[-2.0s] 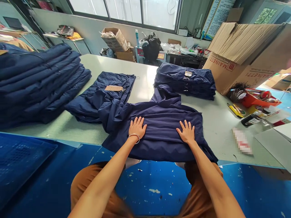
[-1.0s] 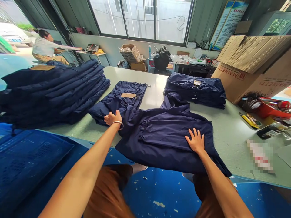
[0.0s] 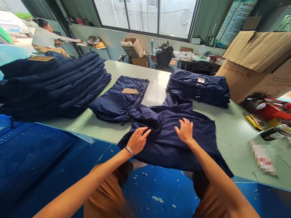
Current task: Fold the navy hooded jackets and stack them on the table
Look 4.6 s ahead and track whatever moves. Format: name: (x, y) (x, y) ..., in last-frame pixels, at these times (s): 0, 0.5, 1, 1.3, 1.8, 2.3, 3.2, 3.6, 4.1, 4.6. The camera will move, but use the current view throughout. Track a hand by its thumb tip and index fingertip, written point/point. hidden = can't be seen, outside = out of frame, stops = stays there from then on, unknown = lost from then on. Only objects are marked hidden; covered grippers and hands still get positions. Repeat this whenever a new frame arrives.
left hand: (145, 139)/(151, 131) (131, 135)/(135, 133) (134, 138)/(137, 132) (134, 136)/(137, 133) (134, 139)/(139, 136) (133, 137)/(135, 132) (144, 114)/(146, 112) (143, 108)/(145, 109) (144, 107)/(144, 105) (162, 123)/(162, 117)
right hand: (175, 127)/(179, 121) (161, 108)/(161, 107) (205, 135)/(206, 132) (195, 133)/(193, 131) (206, 126)/(207, 125) (201, 133)/(204, 131) (202, 130)/(203, 132) (208, 128)/(207, 129) (212, 133)/(212, 131) (180, 131)/(182, 125)

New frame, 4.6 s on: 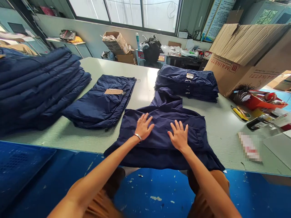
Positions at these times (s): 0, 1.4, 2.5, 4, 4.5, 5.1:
navy hooded jacket: (163, 132) (163, 132) (166, 139) (166, 134) (167, 137) (166, 134)
left hand: (151, 124)/(151, 118) (135, 123)/(132, 117) (134, 133)/(133, 126) (155, 115)/(153, 109) (133, 134)/(134, 126) (140, 112)/(141, 107)
right hand: (171, 131)/(172, 124) (174, 133)/(176, 126) (191, 146)/(193, 138) (174, 120)/(176, 114) (188, 145)/(189, 136) (188, 124)/(187, 125)

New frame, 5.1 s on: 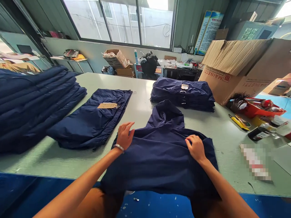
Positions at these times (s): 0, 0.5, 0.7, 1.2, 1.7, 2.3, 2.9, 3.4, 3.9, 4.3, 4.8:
navy hooded jacket: (161, 153) (162, 154) (163, 152) (163, 151) (164, 162) (164, 164) (164, 163) (165, 167) stops
left hand: (134, 129)/(135, 123) (159, 112)/(160, 112) (159, 114)/(159, 113) (152, 108)/(151, 109) (140, 171)/(145, 174) (144, 178)/(149, 178) (152, 169)/(153, 172) (149, 188)/(150, 192) (161, 169)/(161, 169) (155, 189)/(158, 188) (145, 183)/(154, 179)
right hand: (186, 139)/(185, 140) (171, 112)/(170, 111) (170, 114)/(171, 111) (178, 109)/(178, 111) (189, 174)/(185, 176) (185, 180)/(182, 181) (182, 170)/(181, 172) (188, 194)/(184, 197) (183, 199)/(179, 200) (190, 176)/(193, 177) (196, 166)/(196, 163)

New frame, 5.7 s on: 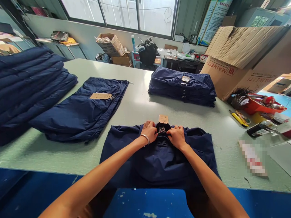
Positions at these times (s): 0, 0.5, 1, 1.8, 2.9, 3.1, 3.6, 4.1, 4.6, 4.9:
left hand: (158, 132)/(157, 134) (156, 135)/(158, 136) (159, 132)/(159, 134) (156, 132)/(155, 132) (158, 123)/(163, 123) (157, 122)/(163, 122) (157, 123)/(163, 123) (157, 124)/(163, 123) (155, 122)/(160, 118) (147, 129)/(151, 128)
right hand: (168, 135)/(167, 135) (167, 136)/(165, 137) (164, 133)/(161, 132) (169, 131)/(167, 133) (165, 121)/(165, 123) (166, 121)/(165, 120) (157, 147)/(156, 140) (165, 141)/(164, 133) (179, 133)/(175, 131) (185, 138)/(178, 136)

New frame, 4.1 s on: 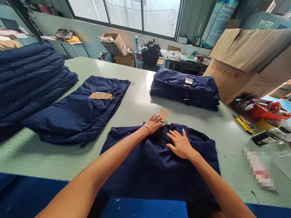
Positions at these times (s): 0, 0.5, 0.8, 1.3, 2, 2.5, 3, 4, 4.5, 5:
left hand: (158, 127)/(165, 126) (156, 125)/(162, 121) (148, 133)/(152, 132) (143, 135)/(143, 137) (145, 132)/(144, 130) (146, 135)/(145, 133) (161, 143)/(159, 133) (156, 126)/(159, 125) (155, 129)/(158, 130) (158, 127)/(159, 130)
right hand: (166, 146)/(166, 138) (182, 139)/(177, 136) (188, 144)/(180, 142) (193, 138)/(192, 139) (190, 133)/(190, 133) (187, 138)/(186, 137) (170, 146)/(173, 136) (167, 126)/(165, 125) (162, 143)/(158, 140) (162, 138)/(160, 141)

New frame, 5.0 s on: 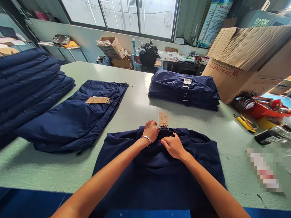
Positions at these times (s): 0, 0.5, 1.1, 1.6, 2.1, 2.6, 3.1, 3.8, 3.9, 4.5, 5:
navy hooded jacket: (159, 168) (159, 169) (159, 169) (159, 168) (159, 169) (159, 168) (160, 167) (161, 157) (161, 151) (161, 136) (158, 150)
left hand: (158, 130)/(159, 133) (156, 133)/(157, 134) (151, 133)/(152, 132) (150, 130)/(150, 125) (147, 130)/(145, 125) (142, 141)/(140, 136) (139, 138)/(138, 133) (146, 103)/(144, 99) (147, 98)/(144, 95) (143, 102)/(140, 99) (120, 163)/(128, 158)
right hand: (162, 141)/(159, 144) (166, 132)/(165, 132) (167, 130)/(166, 131) (166, 130)/(167, 128) (172, 128)/(174, 125) (181, 142)/(180, 134) (187, 137)/(183, 134) (186, 106)/(186, 104) (186, 100)/(186, 99) (190, 107)/(189, 106) (191, 169)/(183, 159)

